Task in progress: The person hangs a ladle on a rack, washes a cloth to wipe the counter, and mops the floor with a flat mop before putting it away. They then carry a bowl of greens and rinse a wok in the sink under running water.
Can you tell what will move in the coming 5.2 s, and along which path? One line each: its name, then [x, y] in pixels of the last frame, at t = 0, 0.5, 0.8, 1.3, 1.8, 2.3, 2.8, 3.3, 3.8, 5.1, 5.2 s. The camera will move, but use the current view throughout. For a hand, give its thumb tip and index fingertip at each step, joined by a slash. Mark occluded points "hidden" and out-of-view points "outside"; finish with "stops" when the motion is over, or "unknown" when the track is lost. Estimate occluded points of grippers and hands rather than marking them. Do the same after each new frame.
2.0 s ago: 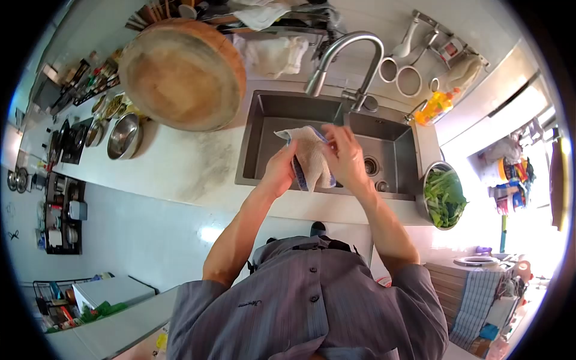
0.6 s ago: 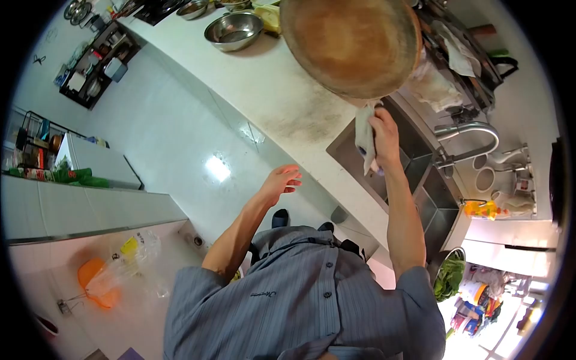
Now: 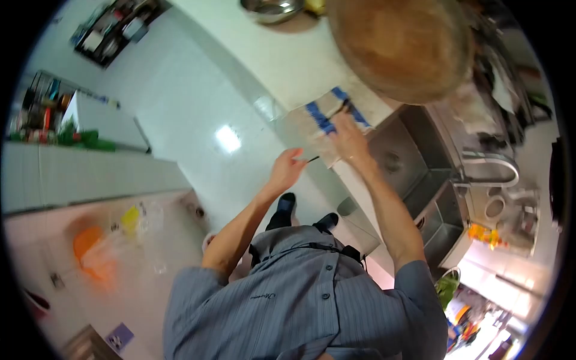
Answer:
white cloth with blue stripes: [329, 119] [344, 136] [372, 181] [310, 61] [310, 61] [310, 61] hidden hidden hidden hidden hidden
left hand: [304, 161]/[300, 152] [313, 190]/[313, 182] [294, 192]/[294, 188] [296, 187]/[296, 184] [333, 219]/[332, 213] [397, 319]/[397, 314] [413, 356]/[415, 355] [432, 352]/[434, 350] [445, 341]/[446, 338] [457, 336]/[456, 335] [455, 334]/[455, 332]
right hand: [332, 134]/[335, 119] [331, 150]/[338, 131] [364, 195]/[365, 183] [354, 120]/[359, 105] [359, 267]/[360, 262] [345, 324]/[343, 322] [361, 330]/[359, 327] [405, 338]/[402, 335] [425, 332]/[423, 331] [425, 352]/[424, 351] [423, 354]/[422, 352]

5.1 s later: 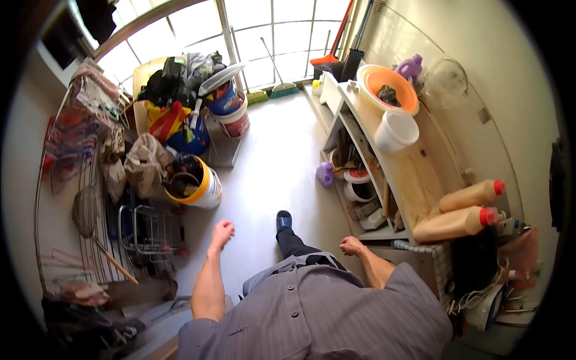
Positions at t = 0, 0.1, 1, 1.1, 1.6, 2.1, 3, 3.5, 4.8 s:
blue flat mop: [361, 34] [361, 34] [361, 34] [361, 34] [361, 34] [361, 34] [360, 1] outside [328, 97]
left hand: [232, 226]/[234, 226] [236, 229]/[237, 232] [250, 101]/[251, 105] [259, 93]/[259, 96] [309, 51]/[307, 54] [360, 17]/[358, 16] outside outside [331, 82]/[333, 91]
right hand: [340, 246]/[339, 248] [337, 230]/[337, 232] [316, 128]/[315, 131] [315, 124]/[314, 127] [327, 60]/[329, 61] [363, 24]/[371, 22] [361, 37]/[362, 38] [338, 48]/[339, 50] [324, 147]/[322, 146]

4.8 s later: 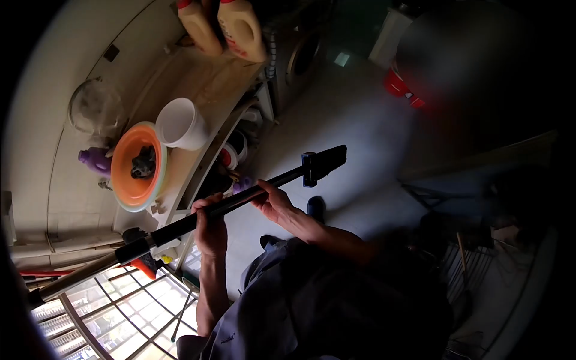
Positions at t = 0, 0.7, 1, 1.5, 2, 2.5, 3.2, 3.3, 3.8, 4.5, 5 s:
blue flat mop: [193, 221] [333, 99] [354, 58] [366, 8] outside outside outside outside outside outside outside
left hand: [197, 212]/[205, 204] [58, 113]/[76, 137] [335, 3]/[312, 20] outside outside outside outside outside outside outside outside
right hand: [260, 179]/[259, 183] [340, 104]/[338, 109] [349, 72]/[348, 75] [355, 30]/[355, 32] [358, 7]/[360, 8] outside outside outside outside outside outside

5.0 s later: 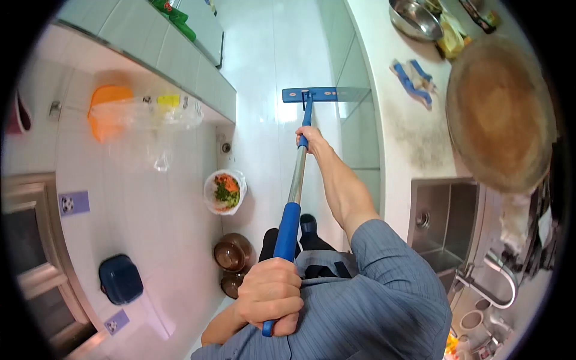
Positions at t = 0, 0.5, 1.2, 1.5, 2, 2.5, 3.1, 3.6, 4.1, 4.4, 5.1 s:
blue flat mop: [301, 159] [284, 24] outside outside outside outside outside outside outside outside outside
left hand: [300, 303]/[302, 302] [274, 6]/outside outside outside outside outside outside outside unknown
right hand: [296, 130]/[299, 131] [286, 40]/[289, 41] outside outside outside outside outside outside outside outside outside

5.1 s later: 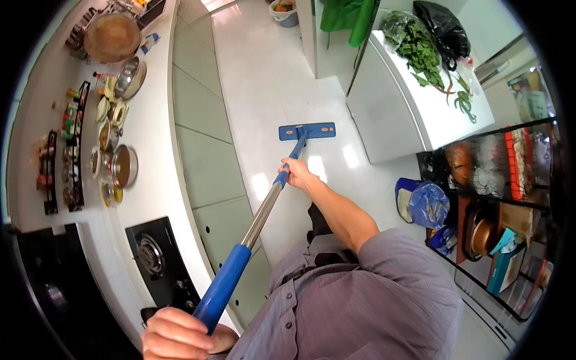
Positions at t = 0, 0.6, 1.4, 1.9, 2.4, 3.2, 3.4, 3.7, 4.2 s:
blue flat mop: [275, 191] [265, 307] [301, 159] [319, 266] [336, 312] [292, 98] [275, 74] [248, 44] [225, 17]
right hand: [283, 160]/[283, 162] [274, 262]/[276, 261] [294, 131]/[298, 134] [304, 209]/[307, 210] [323, 260]/[325, 258] [282, 105]/[285, 104] [272, 88]/[274, 87] [255, 61]/[257, 60] [238, 34]/[239, 33]

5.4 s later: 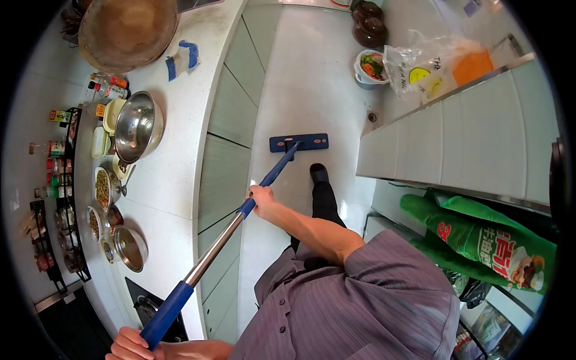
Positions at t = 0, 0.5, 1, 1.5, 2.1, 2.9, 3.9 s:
blue flat mop: [239, 219] [282, 132] [224, 229] [264, 142] [287, 148] [299, 129] [292, 70]
left hand: outside [222, 277]/[225, 271] unknown
right hand: [251, 188]/[252, 189] [280, 117]/[282, 119] [236, 198]/[237, 199] [271, 128]/[272, 130] [288, 139]/[290, 142] [311, 125]/[312, 128] [292, 80]/[294, 85]

